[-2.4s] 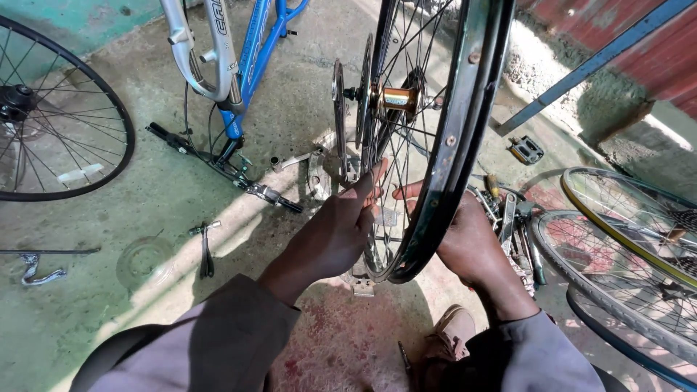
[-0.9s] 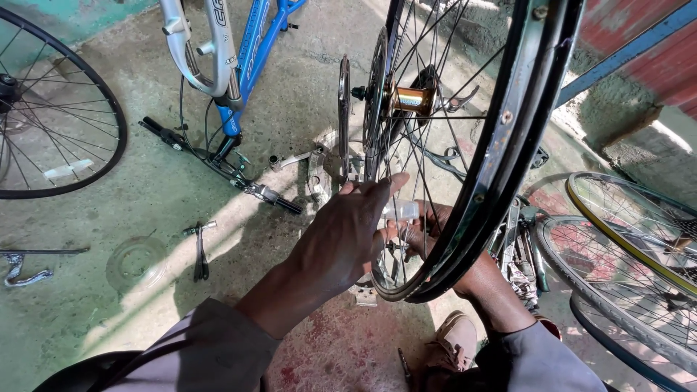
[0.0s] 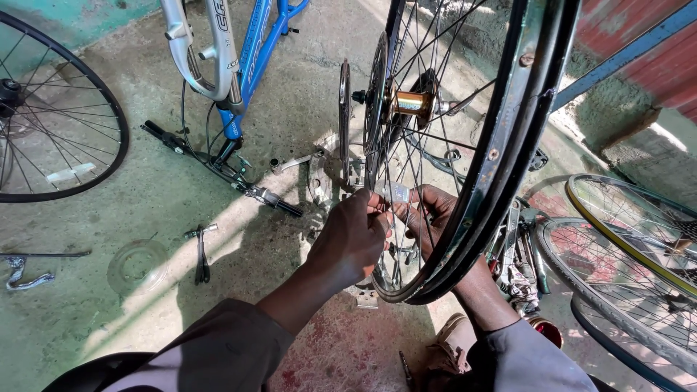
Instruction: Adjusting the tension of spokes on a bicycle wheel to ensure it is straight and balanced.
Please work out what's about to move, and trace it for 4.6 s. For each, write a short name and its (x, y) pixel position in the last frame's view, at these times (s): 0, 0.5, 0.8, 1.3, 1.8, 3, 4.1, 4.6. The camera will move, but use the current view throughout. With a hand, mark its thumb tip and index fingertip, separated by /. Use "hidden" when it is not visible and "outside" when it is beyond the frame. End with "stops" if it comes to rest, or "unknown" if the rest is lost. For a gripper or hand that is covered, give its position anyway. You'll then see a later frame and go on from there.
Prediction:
left hand: (376, 210)/(375, 209) (386, 209)/(387, 212) (388, 197)/(386, 210) (384, 189)/(388, 206) (384, 184)/(384, 202) (352, 216)/(349, 227) (381, 202)/(377, 224) (362, 174)/(376, 192)
right hand: (395, 203)/(401, 208) (398, 203)/(401, 207) (401, 210)/(401, 228) (382, 223)/(384, 246) (380, 221)/(381, 249) (400, 234)/(398, 256) (429, 195)/(420, 211) (431, 191)/(423, 210)

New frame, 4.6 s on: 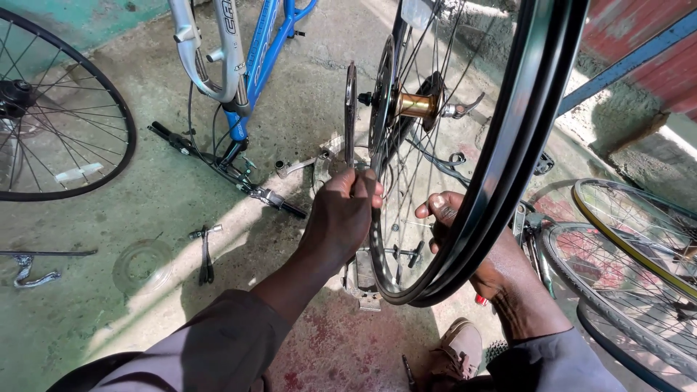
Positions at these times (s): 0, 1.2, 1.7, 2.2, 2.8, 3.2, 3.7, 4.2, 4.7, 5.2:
left hand: (365, 177)/(379, 195) (373, 167)/(392, 205) (383, 192)/(384, 222) (367, 170)/(383, 195) (366, 166)/(384, 197) (369, 164)/(393, 201) (384, 175)/(403, 223) (384, 194)/(386, 220) (388, 230)/(384, 231) (366, 230)/(380, 224)
right hand: (433, 195)/(425, 214) (448, 188)/(445, 198) (447, 190)/(445, 199) (444, 189)/(441, 199) (444, 190)/(441, 201) (442, 189)/(437, 202) (440, 197)/(437, 205) (439, 198)/(442, 209) (440, 194)/(432, 208) (437, 195)/(431, 206)

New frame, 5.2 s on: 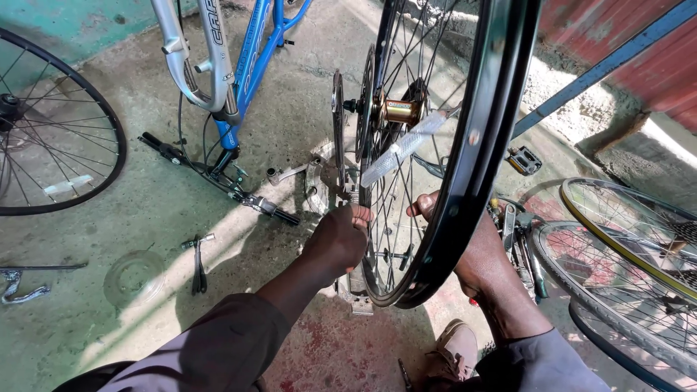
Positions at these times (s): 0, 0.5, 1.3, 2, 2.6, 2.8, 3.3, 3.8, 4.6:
left hand: (356, 233)/(370, 227) (369, 196)/(395, 208) (354, 213)/(364, 210) (354, 222)/(370, 221) (385, 226)/(357, 208) (381, 229)/(363, 214) (382, 236)/(360, 212) (367, 261)/(355, 228) (377, 246)/(353, 218)
right hand: (424, 197)/(419, 208) (424, 195)/(421, 208) (422, 196)/(418, 208) (420, 199)/(414, 211) (408, 224)/(406, 224) (397, 233)/(396, 233) (384, 247)/(385, 248) (384, 250)/(383, 247) (373, 260)/(374, 254)

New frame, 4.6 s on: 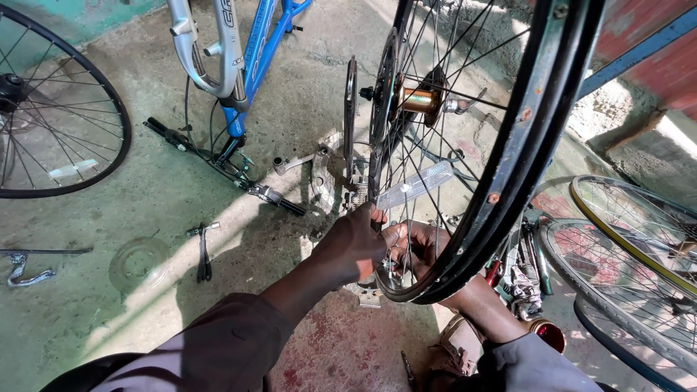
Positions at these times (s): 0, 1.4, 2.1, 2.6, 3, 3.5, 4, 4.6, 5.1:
small round silver spoke wrench: (391, 265) (393, 249) (398, 246) (393, 255) (391, 257) (392, 261) (388, 248) (411, 234) (426, 222)
left hand: (393, 237)/(368, 208) (369, 220)/(387, 234) (381, 225)/(382, 223) (391, 241)/(388, 240) (386, 238)/(385, 239) (388, 240)/(389, 242) (366, 230)/(371, 235) (369, 213)/(380, 212) (358, 193)/(371, 206)
right hand: (389, 251)/(390, 245) (397, 239)/(399, 230) (392, 242)/(390, 233) (397, 249)/(392, 252) (391, 254)/(396, 245) (396, 247)/(403, 252) (396, 242)/(397, 242) (419, 223)/(401, 222) (438, 230)/(426, 209)

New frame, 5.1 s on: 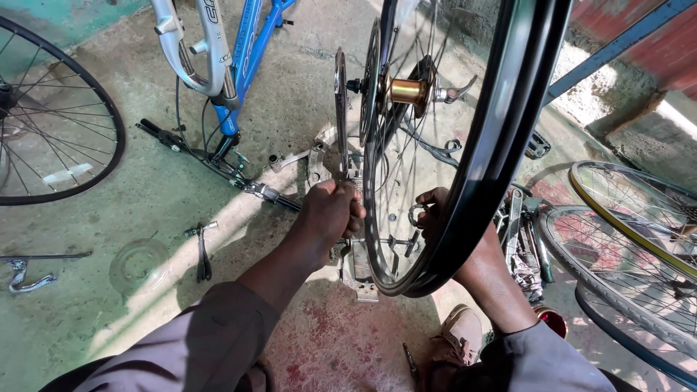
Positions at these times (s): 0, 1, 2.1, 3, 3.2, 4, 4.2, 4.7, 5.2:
small round silver spoke wrench: (418, 216) (413, 218) (413, 218) (406, 220) stops
left hand: (349, 189)/(362, 201) (369, 199)/(366, 213) (367, 177)/(385, 221) (398, 195)/(377, 224) (386, 209)/(367, 221) (367, 186)/(374, 209) (367, 185)/(379, 209) (363, 190)/(365, 204) (391, 201)/(378, 207)
right hand: (430, 223)/(418, 203) (415, 221)/(412, 207) (414, 222)/(410, 210) (409, 223)/(408, 211) (409, 224)/(408, 211) (407, 226)/(406, 212) (408, 227)/(406, 213) (410, 228)/(406, 214) (409, 228)/(403, 218)

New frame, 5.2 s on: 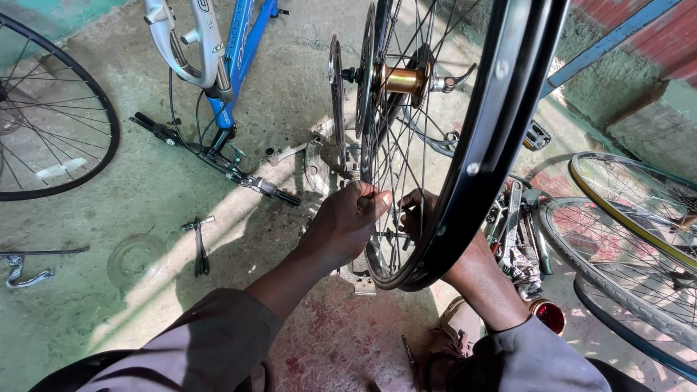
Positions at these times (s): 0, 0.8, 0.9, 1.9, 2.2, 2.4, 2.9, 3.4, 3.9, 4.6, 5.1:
small round silver spoke wrench: (402, 218) (395, 221) (396, 224) (383, 243) (383, 241) (380, 241) (391, 246) (383, 241) (380, 245) (410, 215) (423, 195)
left hand: (388, 195)/(375, 201) (390, 206)/(379, 203) (393, 208)/(380, 205) (392, 209)/(381, 208) (392, 206)/(380, 210) (390, 205)/(379, 210) (389, 203)/(376, 202) (393, 206)/(374, 203) (389, 205)/(375, 202) (383, 204)/(378, 211) (334, 144)/(364, 160)
right hand: (406, 222)/(400, 212) (389, 224)/(391, 220) (389, 226)/(390, 222) (379, 235)/(389, 243) (373, 228)/(389, 242) (373, 234)/(387, 248) (396, 233)/(399, 230) (388, 244)/(393, 233) (382, 251)/(375, 237) (404, 206)/(404, 194) (423, 183)/(424, 172)

